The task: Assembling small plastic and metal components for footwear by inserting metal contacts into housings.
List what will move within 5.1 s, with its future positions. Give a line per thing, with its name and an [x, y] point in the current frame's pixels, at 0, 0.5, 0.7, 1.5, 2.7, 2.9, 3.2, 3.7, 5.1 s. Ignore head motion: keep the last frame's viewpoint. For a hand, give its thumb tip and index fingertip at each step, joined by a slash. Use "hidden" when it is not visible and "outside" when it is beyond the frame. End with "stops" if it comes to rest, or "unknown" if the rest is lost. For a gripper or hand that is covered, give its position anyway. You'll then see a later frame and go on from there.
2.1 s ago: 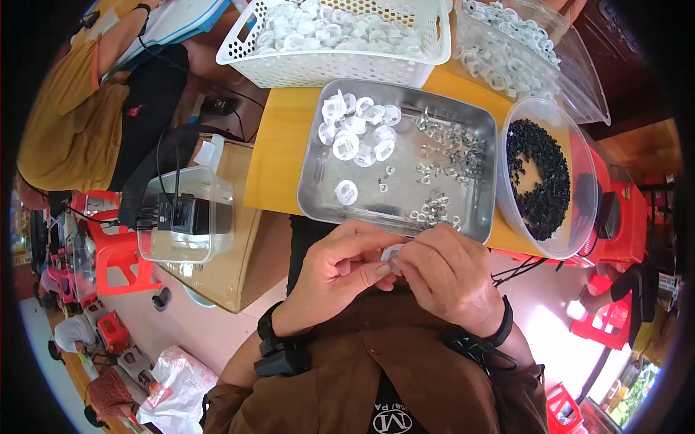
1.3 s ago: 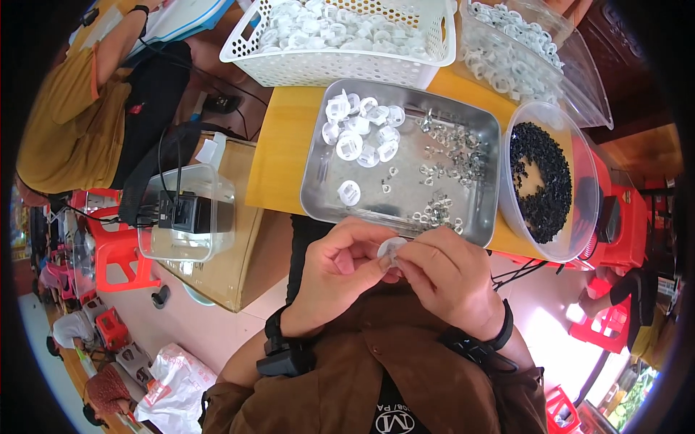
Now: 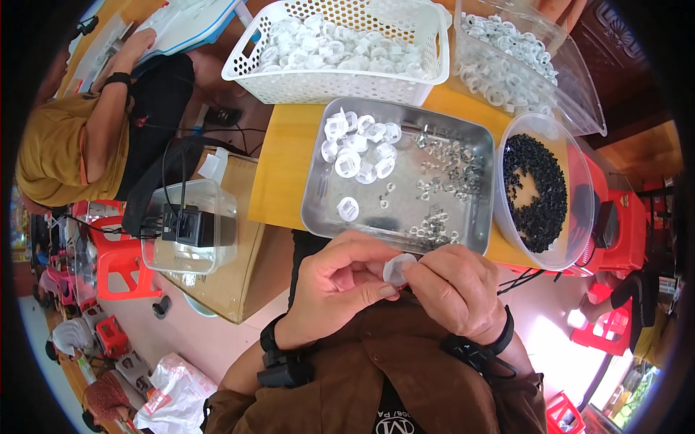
white round plastic housing: [400, 269] [393, 255] [383, 247] [393, 260] [345, 255] [354, 254] [373, 260] [396, 280] [427, 256]
left hand: [389, 289]/[397, 252] [387, 276]/[391, 242] [379, 268]/[378, 232] [389, 279]/[394, 245] [342, 271]/[336, 236] [349, 272]/[344, 235] [369, 276]/[365, 241] [385, 293]/[389, 259] [423, 273]/[425, 261]
right hand: [415, 280]/[415, 262] [415, 280]/[406, 255] [431, 265]/[425, 231] [417, 276]/[409, 256] [443, 212]/[444, 203] [544, 213]/[547, 202] [529, 227]/[530, 216] [529, 228]/[529, 221] [451, 265]/[454, 256]

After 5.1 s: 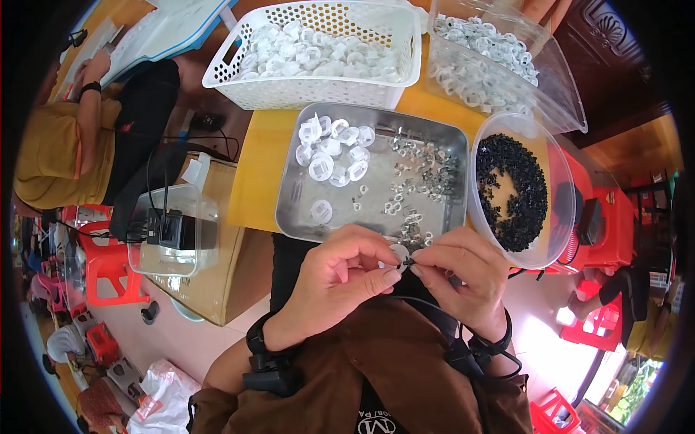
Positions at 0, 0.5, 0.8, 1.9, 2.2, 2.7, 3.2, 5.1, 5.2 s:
white round plastic housing: [395, 256] [393, 259] [393, 262] [387, 264] [385, 266] [382, 268] [383, 269] [388, 266] [388, 266]
small black plastic insert: [408, 261] [393, 264] [394, 268] [388, 275] [385, 274] [390, 265] hidden [383, 266] [382, 266]
left hand: [392, 272]/[394, 261] [383, 265]/[387, 261] [384, 268]/[388, 264] [381, 280]/[385, 268] [379, 281]/[380, 266] [376, 284]/[375, 245] [381, 288]/[380, 251] [374, 269]/[376, 258] [374, 269]/[376, 258]
right hand: [421, 265]/[422, 255] [409, 267]/[410, 254] [407, 262]/[404, 247] [398, 279]/[398, 272] [398, 282]/[397, 274] [405, 268]/[405, 262] [400, 269]/[399, 259] [382, 271]/[394, 258] [381, 271]/[395, 260]

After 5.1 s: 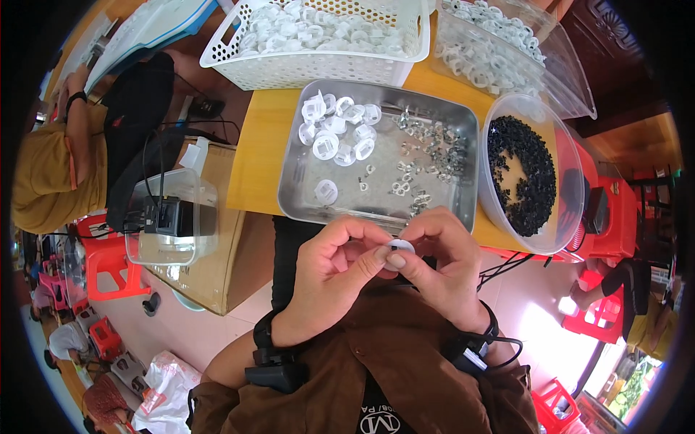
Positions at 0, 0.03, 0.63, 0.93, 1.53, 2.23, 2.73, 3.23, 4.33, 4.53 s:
white round plastic housing: [399, 248] [398, 248] [388, 237] [386, 236] [385, 245] [381, 236] [385, 244] [390, 245] [382, 241] [393, 243]
small black plastic insert: [393, 248] [393, 248] [386, 238] [383, 233] [380, 233] [377, 232] [382, 240] hidden hidden hidden
left hand: [385, 252]/[386, 240] [384, 251]/[386, 240] [376, 240]/[375, 228] [375, 238]/[374, 219] [388, 252]/[381, 236] [371, 242]/[369, 223] [375, 244]/[383, 224] [383, 255]/[387, 237] [374, 253]/[374, 234] [378, 255]/[379, 238]
right hand: [392, 253]/[405, 240] [392, 254]/[405, 242] [388, 239]/[398, 229] [389, 236]/[405, 223] [378, 246]/[398, 244] [411, 227]/[414, 220] [396, 241]/[403, 235] [394, 244]/[407, 232] [392, 253]/[403, 234] [396, 251]/[409, 235]

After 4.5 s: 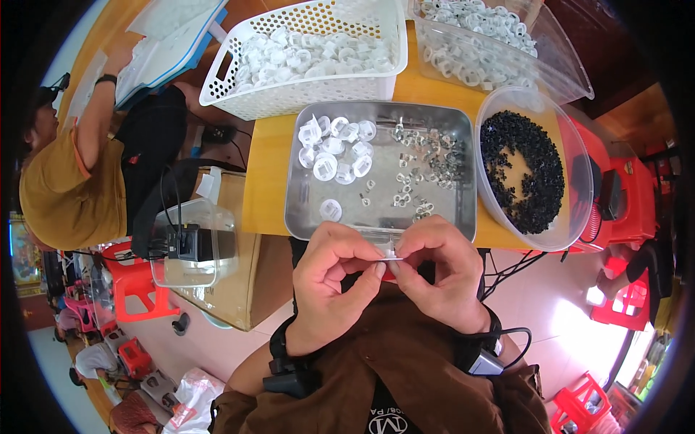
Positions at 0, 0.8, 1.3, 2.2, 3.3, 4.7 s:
white round plastic housing: [390, 256] [390, 258] [378, 252] [377, 242] [375, 253] [356, 244]
left hand: [377, 268]/[375, 252] [377, 273]/[376, 260] [373, 262]/[375, 240] [353, 248]/[365, 231] [359, 268]/[351, 257] [344, 250]/[339, 244]
right hand: [395, 263]/[404, 247] [392, 263]/[406, 253] [395, 253]/[399, 242] [393, 245]/[398, 233] [378, 257]/[392, 250] [368, 258]/[365, 243]

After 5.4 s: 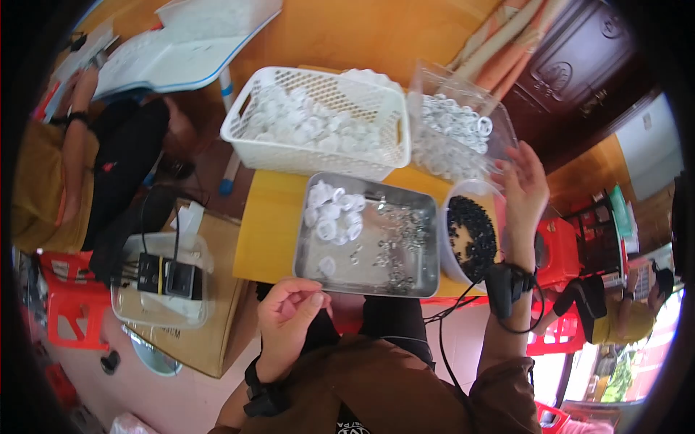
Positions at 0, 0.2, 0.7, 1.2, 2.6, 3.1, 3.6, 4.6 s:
white round plastic housing: [326, 267] [326, 267] [326, 267] [326, 267] [379, 293] [374, 290] [379, 301] [352, 294]
left hand: [318, 295]/[315, 284] [307, 296]/[305, 288] [301, 302]/[300, 295] [320, 303]/[317, 291] [376, 296]/[380, 280] [367, 297]/[374, 279] [369, 308]/[378, 283] [351, 303]/[354, 276]
right hand: [500, 166]/[506, 148] [418, 218]/[412, 202] [366, 259]/[366, 260] [358, 263]/[350, 253] unknown

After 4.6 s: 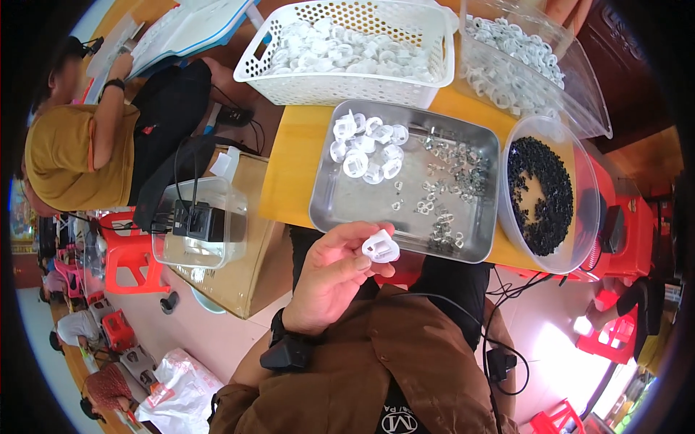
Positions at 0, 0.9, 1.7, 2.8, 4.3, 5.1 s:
white round plastic housing: [380, 247] [352, 253] [358, 269] [352, 265] [343, 249] hidden
left hand: [367, 259]/[376, 225] [318, 261]/[339, 236] [323, 263]/[339, 253] [313, 264]/[328, 251] [353, 263]/[362, 252] [397, 241]/[397, 229]
right hand: [490, 334]/[482, 329] [503, 337]/[499, 337] [483, 321]/[484, 301] [467, 305]/[468, 286] [432, 286]/[434, 260] [454, 293]/[458, 267]

